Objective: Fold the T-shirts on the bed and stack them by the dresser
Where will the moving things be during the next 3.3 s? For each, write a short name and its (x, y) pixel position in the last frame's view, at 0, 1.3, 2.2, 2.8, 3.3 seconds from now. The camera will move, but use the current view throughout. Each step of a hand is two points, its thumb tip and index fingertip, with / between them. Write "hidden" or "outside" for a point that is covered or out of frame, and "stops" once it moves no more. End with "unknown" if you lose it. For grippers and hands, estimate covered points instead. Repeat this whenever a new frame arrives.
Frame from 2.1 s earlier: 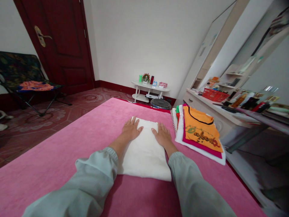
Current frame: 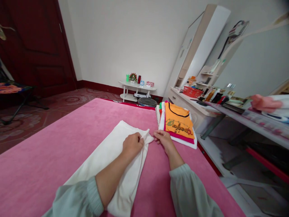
left hand: (142, 139)/(141, 142) (144, 136)/(144, 139) (146, 139)/(145, 145) (149, 147)/(144, 134) (144, 166)/(144, 147)
right hand: (154, 132)/(153, 133) (143, 132)/(141, 131) (155, 134)/(152, 135) (147, 132)/(146, 132) (148, 134)/(146, 132)

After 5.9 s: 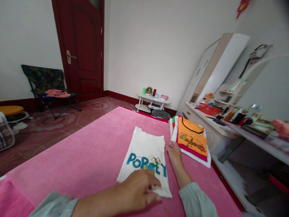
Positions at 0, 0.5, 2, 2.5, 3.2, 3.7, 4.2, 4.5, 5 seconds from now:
white T-shirt with teal lettering: (146, 160) (146, 161) (146, 161) (146, 161) (146, 161) (148, 161) (155, 157) (155, 158) (191, 118)
left hand: (160, 198)/(163, 191) (146, 152)/(146, 141) unknown
right hand: (168, 145)/(168, 141) (148, 154)/(150, 143) unknown

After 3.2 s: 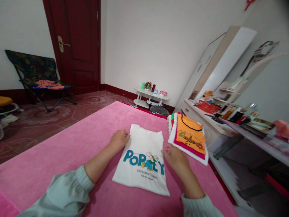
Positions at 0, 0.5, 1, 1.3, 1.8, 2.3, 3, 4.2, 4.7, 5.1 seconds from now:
white T-shirt with teal lettering: (144, 159) (145, 159) (153, 155) (153, 157) (194, 116) (191, 127) (190, 132) (191, 138) stops
left hand: (129, 136)/(129, 138) (138, 145)/(134, 146) (154, 155)/(156, 154) (138, 144)/(144, 142) (137, 144)/(141, 143) (137, 143)/(141, 143) (137, 143)/(141, 143) (140, 150)/(143, 145) (140, 150)/(143, 147) (143, 145)/(147, 138)
right hand: (163, 148)/(166, 148) (160, 156)/(164, 159) (153, 148)/(157, 143) (153, 148)/(152, 142) (196, 118)/(194, 112) (188, 126)/(189, 127) (200, 131)/(203, 129) (150, 153)/(150, 148) (151, 154)/(150, 147) (138, 159)/(135, 142)

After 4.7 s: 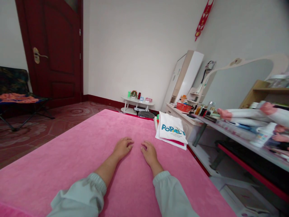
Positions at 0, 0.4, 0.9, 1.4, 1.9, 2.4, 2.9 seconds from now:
left hand: (133, 145)/(135, 143) (135, 138)/(137, 133) (137, 141)/(136, 134) (138, 141)/(136, 137) (138, 141)/(135, 137) (137, 142)/(135, 137) (135, 137)/(135, 139)
right hand: (142, 147)/(141, 142) (132, 151)/(128, 137) stops

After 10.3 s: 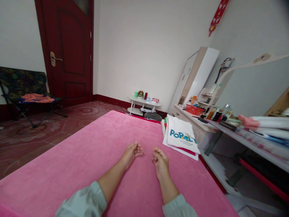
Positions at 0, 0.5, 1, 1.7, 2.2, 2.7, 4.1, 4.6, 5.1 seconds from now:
white T-shirt with teal lettering: (182, 135) (182, 135) (181, 136) (154, 122) (134, 144) (131, 143) (130, 153) (137, 152) (137, 141)
left hand: (139, 142)/(141, 148) (147, 146)/(145, 150) (147, 147)/(146, 150) (130, 127)/(131, 126) (124, 130)/(122, 131) unknown
right hand: (153, 151)/(155, 149) (149, 149)/(149, 150) (179, 129)/(181, 123) (140, 136)/(140, 137) (151, 146)/(150, 141) (149, 147)/(148, 140) (154, 148)/(153, 142) (181, 125)/(181, 125) (166, 134)/(167, 135)

